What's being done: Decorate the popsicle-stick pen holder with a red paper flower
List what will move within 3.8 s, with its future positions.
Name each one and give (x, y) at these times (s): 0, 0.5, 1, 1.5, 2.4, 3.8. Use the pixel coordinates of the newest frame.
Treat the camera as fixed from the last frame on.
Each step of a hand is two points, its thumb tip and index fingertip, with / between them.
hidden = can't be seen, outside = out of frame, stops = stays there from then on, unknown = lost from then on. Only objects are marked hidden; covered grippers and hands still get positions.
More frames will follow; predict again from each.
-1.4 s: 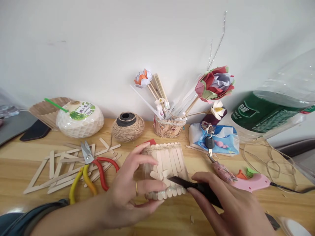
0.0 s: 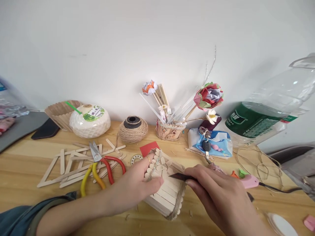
popsicle-stick pen holder: (165, 184) (165, 188) (167, 188) (166, 190) (170, 203) (163, 168)
black and green utility knife: (209, 185) (208, 176) (213, 178) (216, 174) (225, 165) (206, 189)
left hand: (164, 178)/(168, 160) (163, 192)/(170, 168) (163, 193)/(168, 174) (162, 193)/(165, 173) (162, 209)/(168, 186) (167, 193)/(162, 156)
right hand: (192, 177)/(186, 179) (183, 174)/(186, 182) (189, 172)/(187, 180) (187, 170)/(187, 176) (180, 177)/(192, 188) (178, 177)/(184, 186)

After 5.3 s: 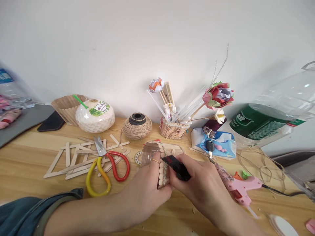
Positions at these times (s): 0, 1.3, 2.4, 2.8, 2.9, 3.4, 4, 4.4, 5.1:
popsicle-stick pen holder: (163, 164) (162, 161) (175, 179) (174, 184) (174, 185) (170, 181) (171, 175) (173, 173) (172, 168)
black and green utility knife: (185, 174) (191, 175) (221, 165) (220, 164) (219, 166) (218, 174) (211, 172) (210, 172) (198, 167)
left hand: (170, 182)/(168, 160) (173, 177)/(172, 154) (179, 189)/(182, 160) (177, 192)/(184, 162) (174, 193)/(183, 164) (169, 193)/(181, 169) (169, 196)/(176, 178) (173, 190)/(176, 154) (165, 156)/(167, 158)
right hand: (177, 167)/(176, 174) (176, 171)/(178, 178) (191, 161)/(191, 169) (188, 162)/(193, 172) (188, 163)/(194, 175) (181, 171)/(188, 180) (181, 169)/(194, 182) (186, 166)/(197, 181) (185, 157)/(189, 172)

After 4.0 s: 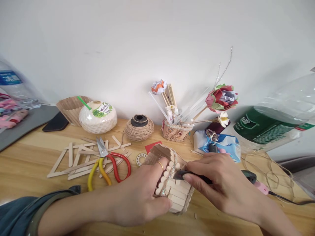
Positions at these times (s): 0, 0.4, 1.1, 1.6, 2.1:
popsicle-stick pen holder: (172, 179) (175, 177) (174, 172) (176, 142) (171, 154)
black and green utility knife: (214, 177) (214, 177) (201, 171) (214, 175) (193, 165)
left hand: (170, 201)/(178, 182) (175, 194)/(178, 158) (167, 159)/(168, 162) (164, 157)/(161, 153) (166, 162)/(168, 163)
right hand: (183, 173)/(196, 187) (189, 170)/(200, 186) (188, 161)/(191, 176) (181, 167)/(199, 137) (183, 167)/(177, 149)

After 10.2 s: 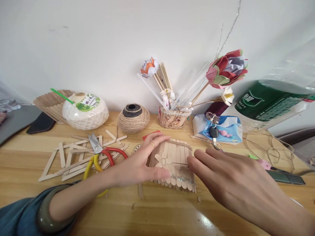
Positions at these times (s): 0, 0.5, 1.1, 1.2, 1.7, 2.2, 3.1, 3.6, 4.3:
black and green utility knife: (236, 172) (232, 168) (231, 168) (231, 168) (232, 163) (231, 163) (225, 159) (226, 164) (228, 163)
left hand: (173, 175)/(172, 138) (175, 189)/(169, 137) (174, 189)/(172, 138) (175, 190)/(172, 138) (175, 189)/(171, 139) (175, 189)/(171, 139) (171, 192)/(171, 140) stops
right hand: (211, 164)/(201, 175) (200, 163)/(190, 167) (204, 163)/(190, 169) (203, 162)/(191, 170) (194, 161)/(193, 174) (196, 164)/(193, 173) (193, 161)/(195, 171) (196, 162)/(195, 173) (202, 160)/(197, 175)

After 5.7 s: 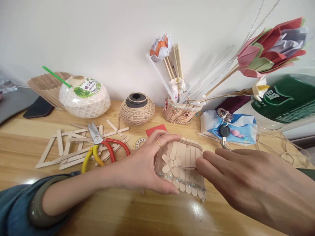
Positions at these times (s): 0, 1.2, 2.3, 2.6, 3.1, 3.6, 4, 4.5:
black and green utility knife: (251, 172) (243, 179) (244, 176) (244, 172) (242, 176) (242, 178) (244, 182) (243, 187)
right hand: (218, 164)/(209, 179) (225, 176)/(204, 167) (225, 177)/(187, 164) (231, 175)/(188, 162) (224, 178)/(185, 165) (224, 178)/(189, 166) (225, 181)/(189, 168) (214, 184)/(186, 162)

